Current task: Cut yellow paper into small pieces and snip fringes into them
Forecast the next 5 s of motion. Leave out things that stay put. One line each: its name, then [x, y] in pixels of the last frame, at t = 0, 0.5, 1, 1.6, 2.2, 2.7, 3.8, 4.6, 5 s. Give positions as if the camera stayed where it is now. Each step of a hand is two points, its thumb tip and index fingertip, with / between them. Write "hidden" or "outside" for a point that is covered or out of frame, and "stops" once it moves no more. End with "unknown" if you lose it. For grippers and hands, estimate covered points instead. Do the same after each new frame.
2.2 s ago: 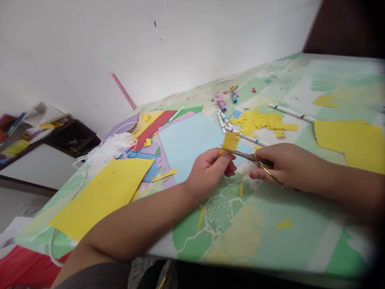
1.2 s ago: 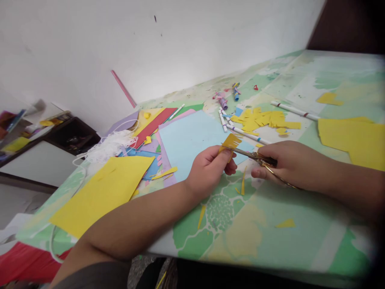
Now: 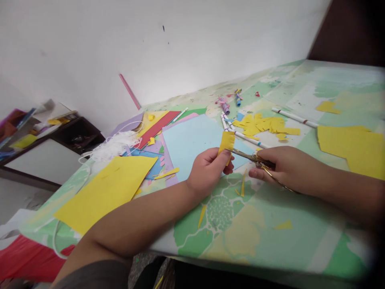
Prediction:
small fringed yellow paper piece: [227, 142] [231, 144] [231, 144] [231, 144] [224, 142] [224, 139] [237, 145] stops
left hand: [229, 150]/[231, 163] [232, 153]/[233, 166] [232, 153]/[233, 167] [230, 152]/[233, 164] [227, 145]/[229, 154] [229, 146]/[230, 153] [237, 154]/[239, 162] [237, 154]/[239, 164] [234, 152]/[236, 161]

